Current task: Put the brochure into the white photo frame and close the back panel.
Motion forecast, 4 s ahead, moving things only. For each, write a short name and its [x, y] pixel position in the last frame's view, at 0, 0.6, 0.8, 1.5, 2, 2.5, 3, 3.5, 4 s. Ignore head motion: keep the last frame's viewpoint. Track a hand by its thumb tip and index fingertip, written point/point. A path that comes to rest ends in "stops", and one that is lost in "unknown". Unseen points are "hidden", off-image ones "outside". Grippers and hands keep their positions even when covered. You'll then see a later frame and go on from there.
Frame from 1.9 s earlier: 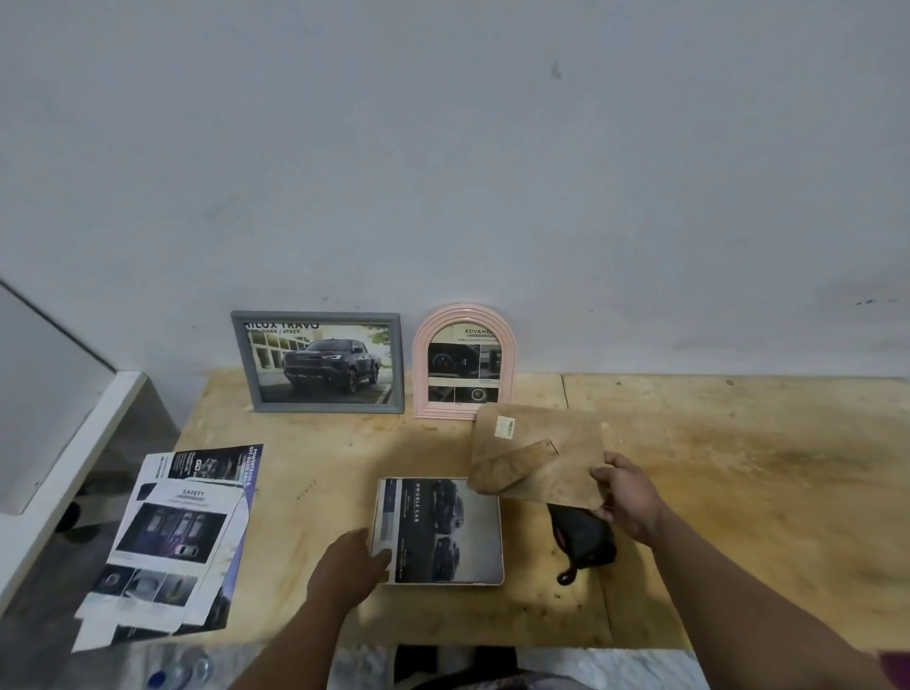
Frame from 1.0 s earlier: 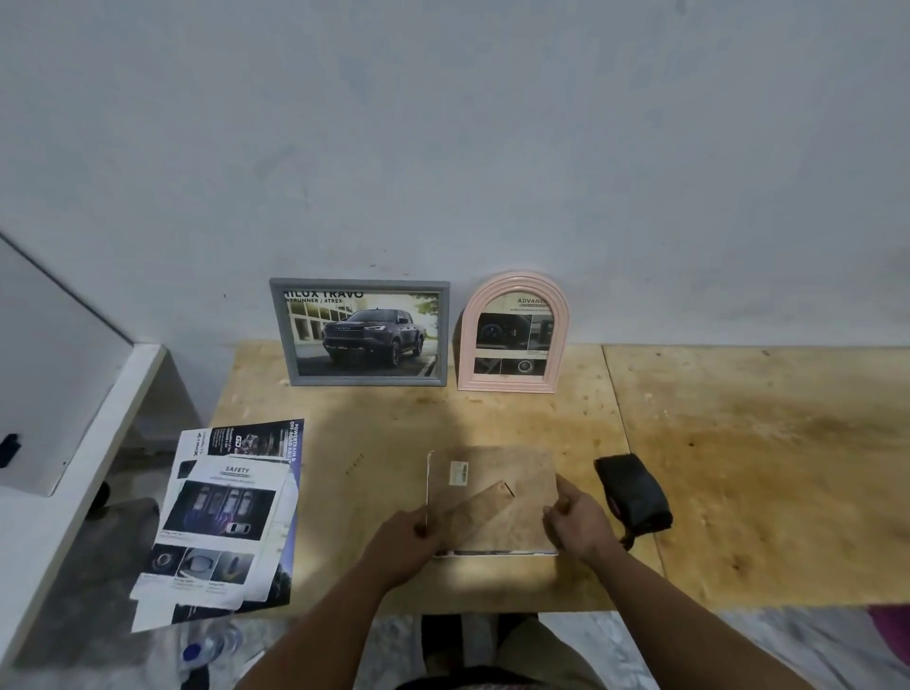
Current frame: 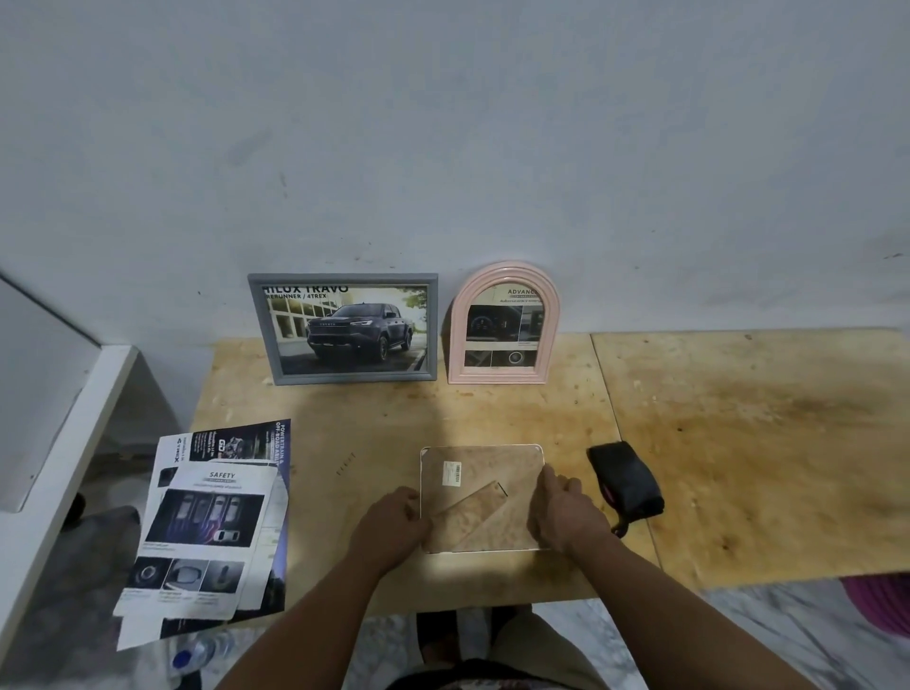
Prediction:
left hand: [430, 520]/[425, 505] [450, 514]/[440, 456] [449, 521]/[441, 459] [448, 538]/[438, 458] [449, 537]/[437, 459] [445, 539]/[438, 472] [447, 542]/[438, 472] [442, 540]/[439, 478] [439, 541]/[434, 472]
right hand: [537, 514]/[548, 468] [517, 530]/[520, 469] [519, 532]/[518, 471] [521, 535]/[519, 470] [532, 538]/[519, 465] [505, 502]/[515, 448] [501, 514]/[516, 451] [526, 537]/[531, 485] [527, 536]/[530, 481]

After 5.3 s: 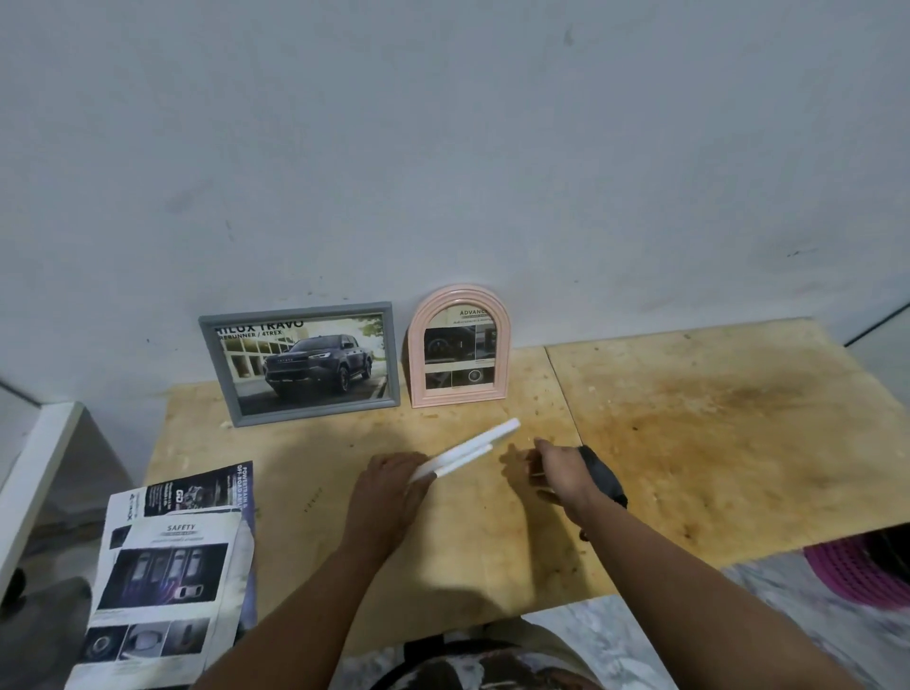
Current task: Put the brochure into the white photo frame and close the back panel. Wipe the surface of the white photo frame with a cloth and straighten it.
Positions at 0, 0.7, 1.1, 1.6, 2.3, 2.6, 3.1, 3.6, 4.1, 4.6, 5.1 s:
white photo frame: [464, 450] [466, 486] [487, 491] [485, 496] [478, 498] [468, 497] [462, 497] stops
black cloth: [604, 479] [584, 481] [588, 485] [594, 450] [533, 475] [506, 500] [444, 472] [450, 529] [441, 456] [446, 519] [444, 464]
left hand: [425, 477]/[426, 466] [431, 509]/[424, 513] [451, 524]/[453, 536] [456, 533]/[434, 533] [435, 566]/[411, 553] [455, 564]/[404, 513] [452, 567]/[417, 508] stops
right hand: [539, 442]/[525, 464] [592, 470]/[605, 463] [589, 497]/[598, 483] [598, 443]/[583, 448] [544, 484]/[530, 479] [507, 483]/[505, 493] [444, 481]/[444, 470] [453, 546]/[452, 533] [442, 453]/[441, 444] [447, 526]/[447, 523] [449, 454]/[445, 448]

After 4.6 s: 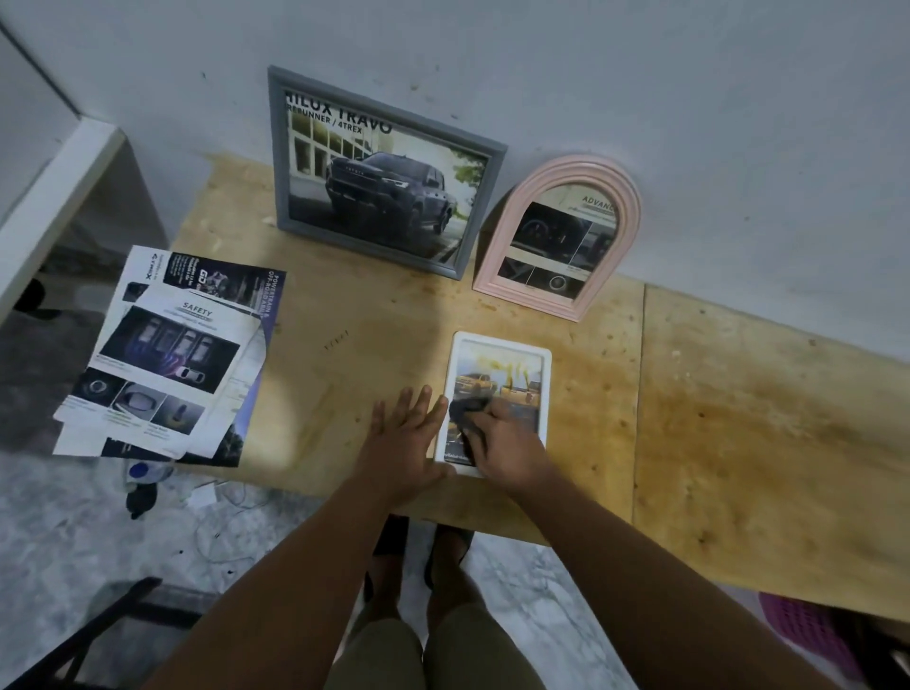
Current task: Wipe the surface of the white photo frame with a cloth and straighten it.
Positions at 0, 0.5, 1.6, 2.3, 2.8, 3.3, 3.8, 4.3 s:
black cloth: [468, 420] [490, 365] [470, 361] [497, 391] [484, 408] [518, 355] [493, 430] [494, 373]
right hand: [467, 428]/[465, 423] [499, 357]/[495, 348] [478, 383]/[477, 356] [521, 387]/[508, 370] [496, 431]/[483, 411] [534, 366]/[523, 359] [516, 427]/[500, 412] [492, 407]/[486, 385]

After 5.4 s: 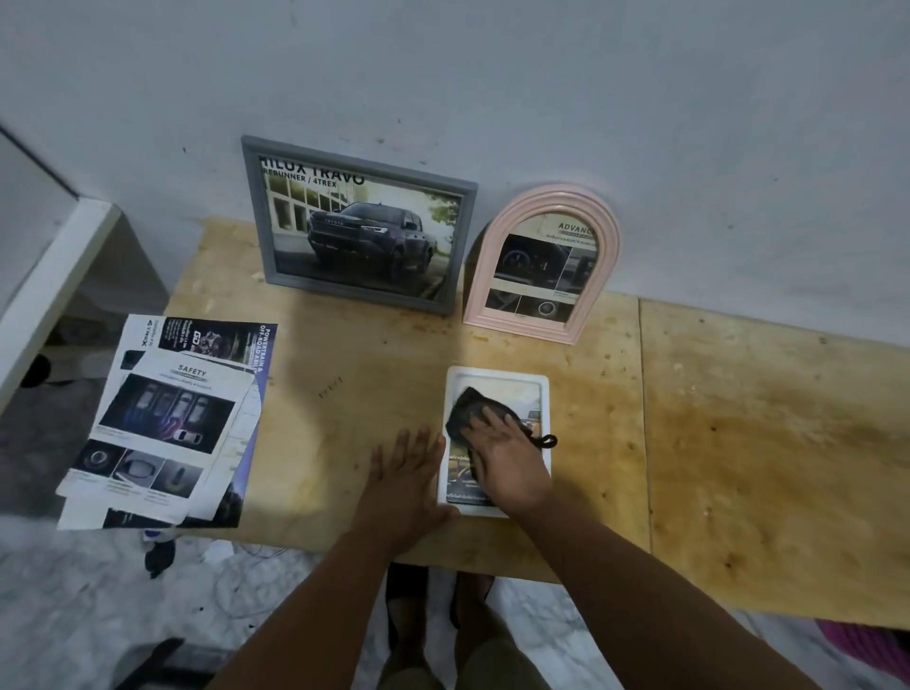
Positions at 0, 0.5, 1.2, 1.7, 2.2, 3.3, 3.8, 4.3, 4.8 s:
black cloth: [475, 417] [469, 480] [499, 405] [473, 485] [526, 379] [511, 476] [521, 392] [504, 464] [499, 466]
right hand: [477, 449]/[463, 427] [478, 505]/[461, 487] [512, 433]/[496, 414] [484, 510]/[467, 488] [539, 383]/[524, 368] [519, 446]/[506, 451] [543, 416]/[531, 399] [514, 494]/[500, 477] [518, 461]/[502, 446]

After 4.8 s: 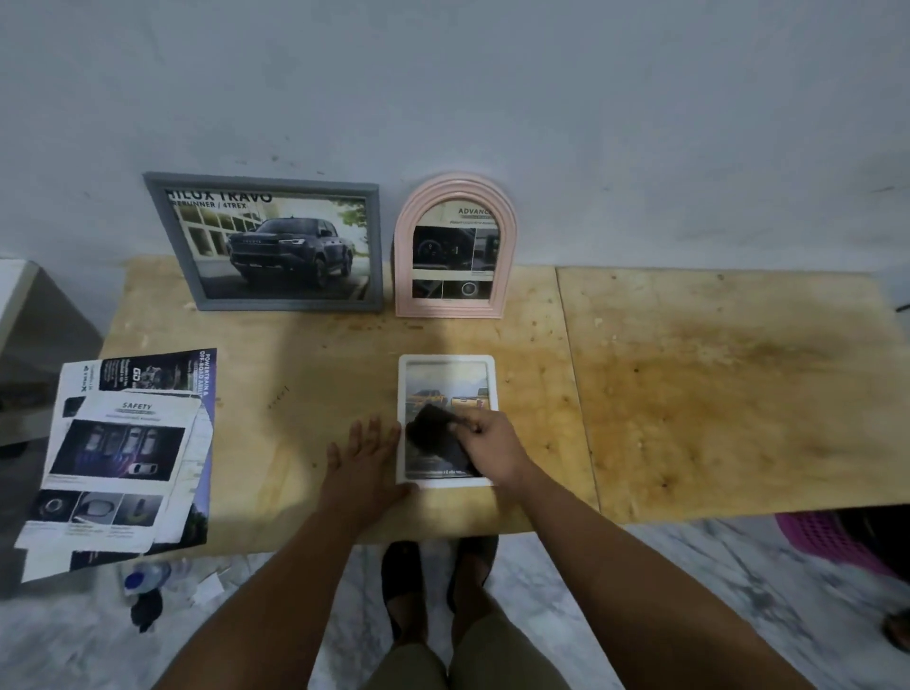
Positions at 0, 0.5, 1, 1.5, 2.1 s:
white photo frame: [448, 420] [452, 420] [456, 420] [485, 397] [593, 287]
black cloth: [441, 435] [578, 434] [592, 430] stops
left hand: [413, 479]/[393, 419] [419, 470]/[390, 418] [423, 438]/[425, 417] [469, 388]/[452, 389] [587, 298]/[565, 277]
right hand: [458, 428]/[442, 417] [596, 430]/[601, 423] [495, 414]/[493, 421] [508, 393]/[508, 390] [621, 295]/[625, 285]

